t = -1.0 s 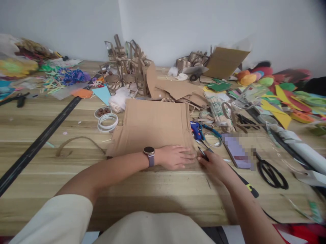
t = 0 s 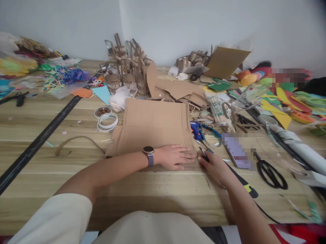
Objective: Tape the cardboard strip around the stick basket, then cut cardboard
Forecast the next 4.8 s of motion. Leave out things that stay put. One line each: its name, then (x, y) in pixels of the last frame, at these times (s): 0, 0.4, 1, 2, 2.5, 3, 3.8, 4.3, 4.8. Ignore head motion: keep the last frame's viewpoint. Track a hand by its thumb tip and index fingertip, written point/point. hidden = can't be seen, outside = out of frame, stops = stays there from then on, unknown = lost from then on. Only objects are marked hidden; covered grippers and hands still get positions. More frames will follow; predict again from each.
left hand: (184, 169)/(193, 162) (184, 166)/(193, 162) (184, 166)/(193, 161) (184, 166)/(193, 162) (184, 166)/(193, 162) (172, 159)/(171, 159) (137, 167)/(143, 161) (134, 163)/(143, 161) (145, 158)/(144, 162)
right hand: (199, 157)/(202, 161) (199, 157)/(202, 161) (199, 156)/(202, 160) (199, 157)/(202, 161) (198, 157)/(201, 159) (196, 159)/(199, 161) (196, 159)/(195, 156) (197, 159)/(197, 159) (196, 158)/(197, 159)

